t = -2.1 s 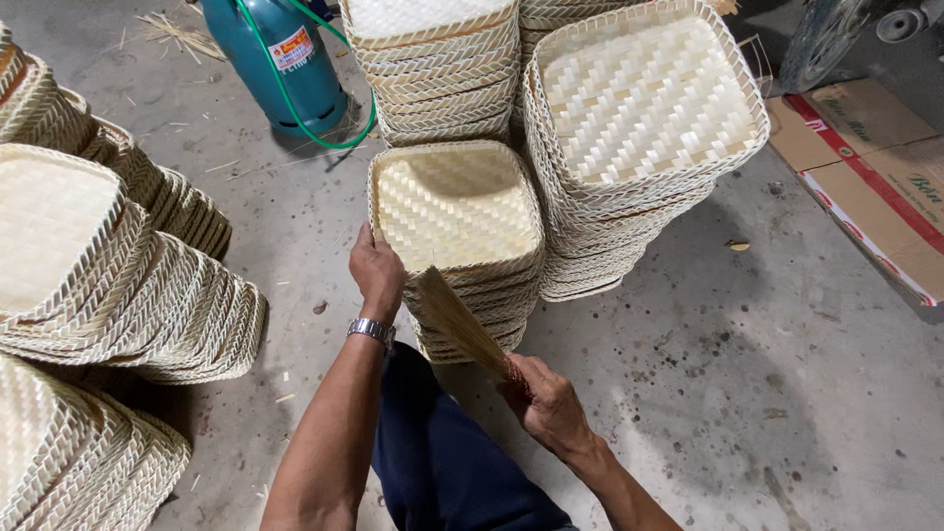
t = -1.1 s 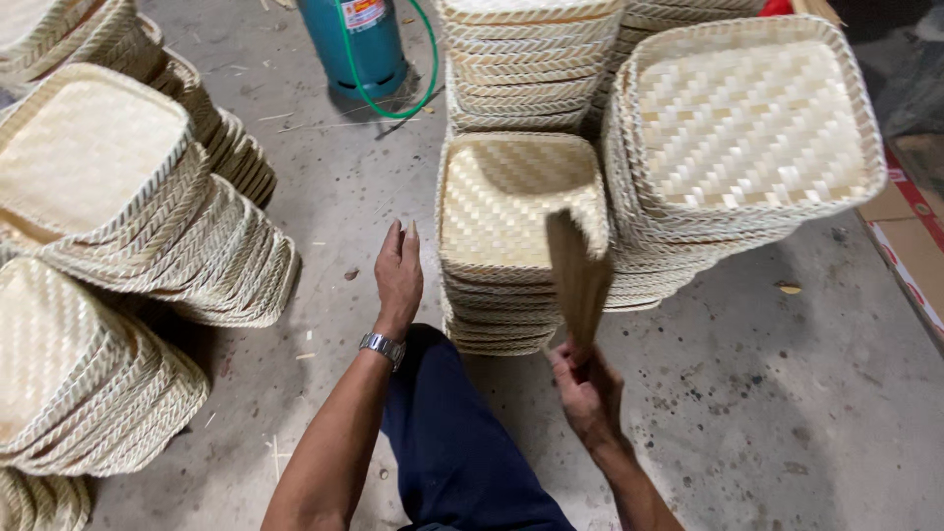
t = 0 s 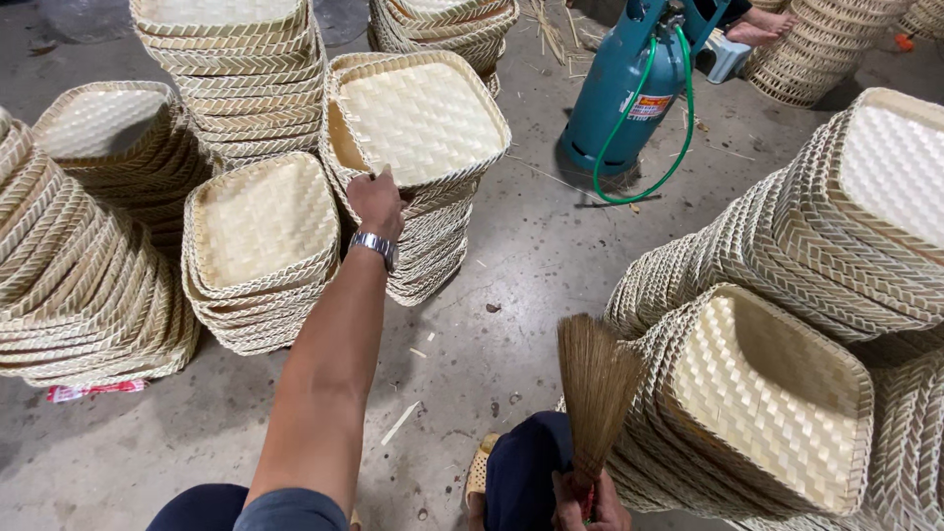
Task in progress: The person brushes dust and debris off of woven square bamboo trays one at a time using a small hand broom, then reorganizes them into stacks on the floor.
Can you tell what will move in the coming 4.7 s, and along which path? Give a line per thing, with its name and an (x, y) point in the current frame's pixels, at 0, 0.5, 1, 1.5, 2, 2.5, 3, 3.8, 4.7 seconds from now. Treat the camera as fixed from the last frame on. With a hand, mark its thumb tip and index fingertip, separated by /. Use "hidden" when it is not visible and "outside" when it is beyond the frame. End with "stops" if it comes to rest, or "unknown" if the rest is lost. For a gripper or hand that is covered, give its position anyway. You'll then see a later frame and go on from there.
small straw hand broom: (596, 410) (574, 402) (571, 410) (383, 324) (532, 312) (498, 344) (377, 519) (542, 328) (458, 393)
square woven bamboo tray: (422, 121) (416, 182) (331, 155) (336, 370) (364, 410) outside (384, 405) (358, 429) (378, 449)
left hand: (388, 163)/(380, 179) (350, 219)/(357, 221) (280, 274)/(284, 248) (243, 442)/(238, 406) (290, 505)/(293, 462) (270, 485)/(270, 415) (283, 422)/(297, 399) (247, 465)/(261, 424) (371, 433)/(371, 401)
right hand: (566, 486)/(586, 452) (559, 490)/(571, 447) (554, 498)/(562, 461) (464, 411)/(438, 373) (506, 401)/(532, 393) (526, 450)/(548, 421) outside/(450, 506) (527, 405)/(547, 409) (486, 475)/(493, 425)

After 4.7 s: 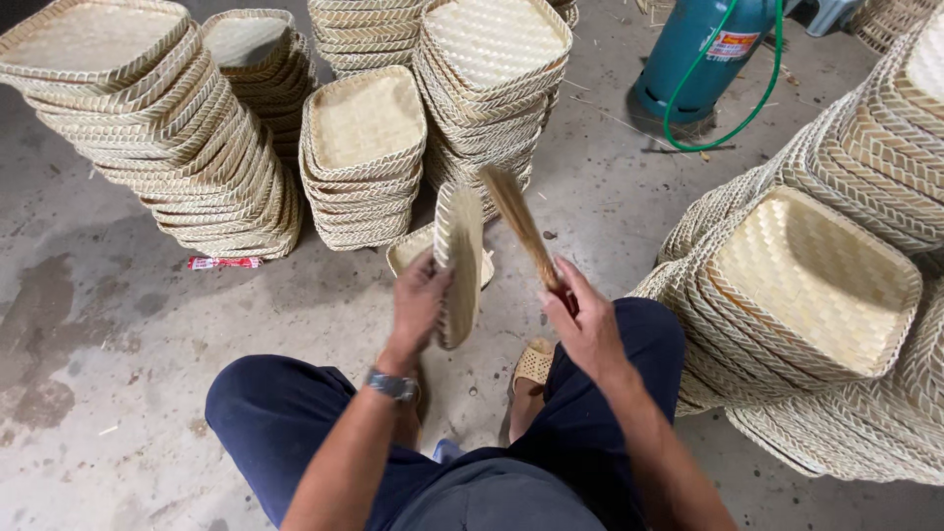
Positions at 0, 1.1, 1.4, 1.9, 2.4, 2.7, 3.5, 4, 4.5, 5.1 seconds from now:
small straw hand broom: (524, 233) (434, 262) (513, 180) (612, 175) (624, 183) (613, 185) (610, 190) (534, 230) (501, 219) (582, 214)
square woven bamboo tray: (459, 265) (419, 224) (403, 221) (399, 202) (494, 260) (492, 304) (453, 256) (469, 276) (444, 283) (416, 231)
left hand: (450, 267)/(450, 245) (373, 256)/(373, 231) (345, 242)/(333, 206) (402, 266)/(388, 230) (470, 315)/(452, 264) (395, 271)/(410, 274) (357, 273)/(372, 259) (500, 291)/(487, 260) (412, 292)/(421, 275) (388, 261)/(388, 246)
right hand: (541, 298)/(550, 262) (505, 303)/(495, 276) (563, 249)/(556, 217) (547, 272)/(541, 250) (573, 263)/(585, 257) (586, 270)/(591, 262) (575, 265)/(584, 259) (499, 304)/(522, 295) (542, 281)/(530, 246) (576, 295)/(585, 270)

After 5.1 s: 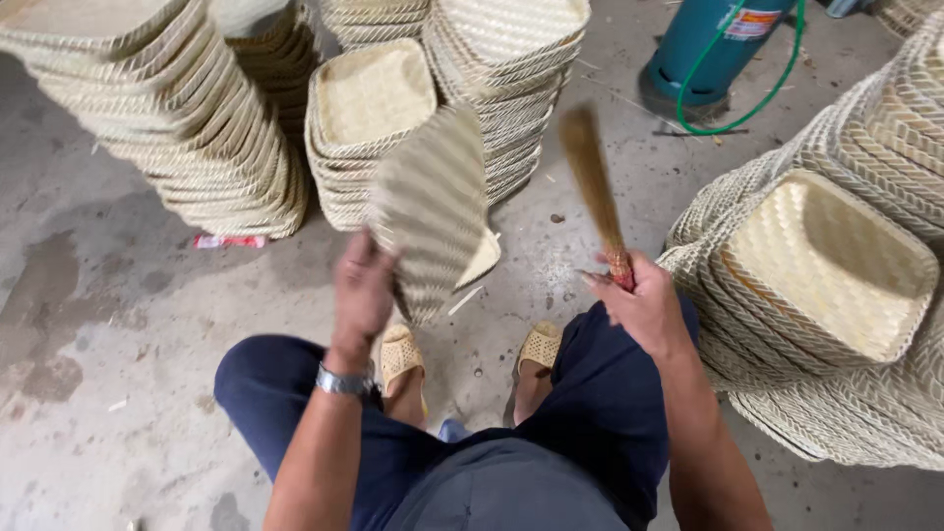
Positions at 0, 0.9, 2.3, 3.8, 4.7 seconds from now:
small straw hand broom: (597, 199) (922, 214) (793, 263) (678, 293) (593, 258)
square woven bamboo tray: (429, 214) (691, 221) (754, 254) (837, 291) (837, 291)
square woven bamboo tray: (481, 258) (481, 258) (481, 258) (430, 243) (448, 245)
left hand: (400, 245)/(400, 229) (639, 201)/(616, 164) (726, 221)/(733, 207) (418, 280)/(391, 290) (419, 282)/(411, 274)
right hand: (590, 282)/(599, 257) (829, 286)/(835, 303) (812, 342)/(829, 321) (612, 337)/(621, 321) (589, 303)/(601, 275)

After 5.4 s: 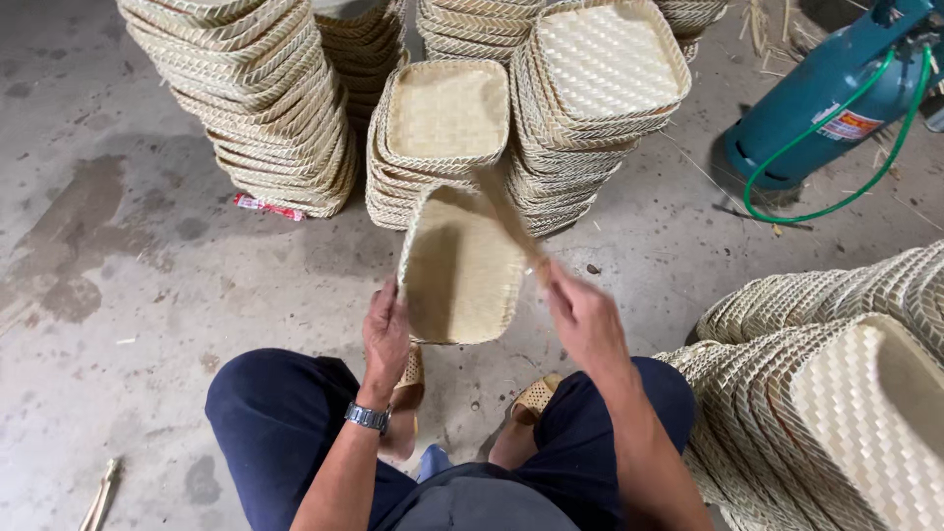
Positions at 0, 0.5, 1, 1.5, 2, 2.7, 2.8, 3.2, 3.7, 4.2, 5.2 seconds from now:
small straw hand broom: (513, 224) (501, 233) (597, 211) (581, 201) (504, 255) (606, 223) (610, 226) (503, 262) (581, 296) (443, 281) (448, 267)
square woven bamboo tray: (462, 265) (426, 233) (455, 245) (481, 323) (437, 258) (462, 265) (471, 268) (483, 318) (463, 274) (444, 251) (401, 206)
left hand: (404, 298)/(401, 274) (351, 284)/(345, 258) (385, 318)/(385, 292) (393, 291)/(401, 272) (359, 267)/(347, 236) (385, 296)/(382, 271) (400, 294)/(389, 268) (499, 283)/(493, 266) (422, 297)/(432, 270) (405, 284)/(410, 258) (394, 267)/(384, 224)
right hand: (533, 300)/(533, 272) (541, 296)/(541, 283) (546, 285)/(564, 290) (568, 284)/(590, 283) (565, 321)/(558, 293) (554, 301)/(564, 297) (554, 300)/(566, 299) (508, 332)/(528, 318) (588, 314)/(581, 298) (507, 332)/(496, 299) (511, 346)/(498, 322)

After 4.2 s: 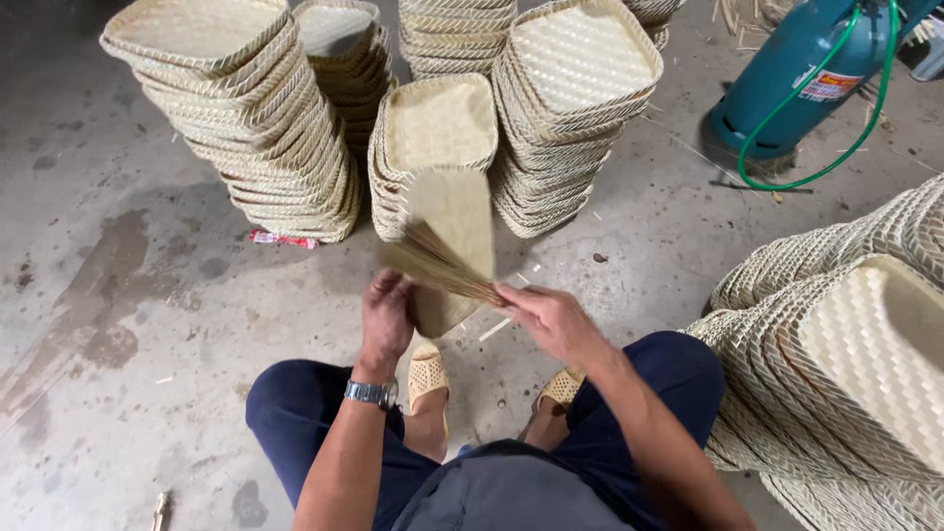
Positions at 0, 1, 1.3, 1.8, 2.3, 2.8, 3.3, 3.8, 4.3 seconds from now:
small straw hand broom: (447, 270) (450, 256) (600, 287) (568, 304) (585, 308) (611, 277) (603, 197) (537, 215) (527, 222)
square woven bamboo tray: (447, 248) (401, 210) (505, 146) (833, 268) (813, 317) (899, 354) stops
left hand: (412, 280)/(414, 256) (400, 264)/(386, 226) (525, 235)/(543, 199) (851, 346)/(922, 355) (821, 362)/(878, 381) (797, 328)/(847, 306) (424, 156)/(389, 146) (395, 152)/(366, 165) (379, 159)/(360, 156)
right hand: (513, 310)/(499, 281) (518, 322)/(504, 303) (623, 332)/(632, 307) (610, 352)/(613, 340) (630, 366)/(634, 356) (642, 348)/(648, 354) (596, 253)/(612, 225) (554, 271)/(568, 238) (547, 278)/(557, 244)

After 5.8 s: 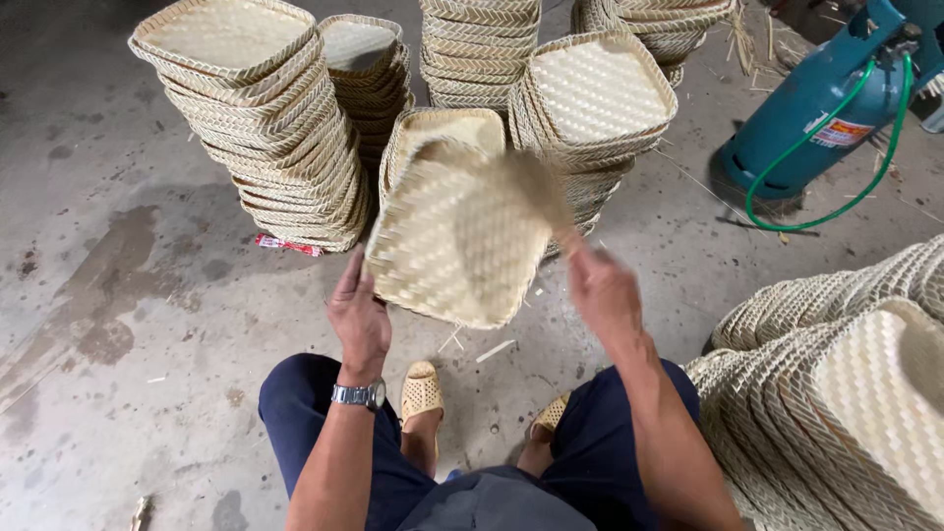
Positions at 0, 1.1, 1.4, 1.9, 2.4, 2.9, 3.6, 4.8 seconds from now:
small straw hand broom: (543, 199) (566, 287) (528, 276) (561, 267) (570, 294) (559, 235) (650, 240) outside
square woven bamboo tray: (459, 236) (516, 306) (495, 322) (492, 290) (428, 244) (447, 248) (543, 228) (915, 377)
left hand: (372, 274)/(366, 249) (544, 312)/(534, 287) (477, 304)/(481, 288) (436, 286)/(442, 261) (372, 260)/(371, 238) (348, 260)/(344, 229) (503, 283)/(504, 250) (921, 485)/outside
right hand: (564, 268)/(565, 261) (538, 355)/(552, 335) (595, 338)/(598, 297) (582, 328)/(564, 314) (591, 355)/(582, 347) (599, 296)/(587, 275) (621, 328)/(633, 311) (862, 493)/(873, 507)

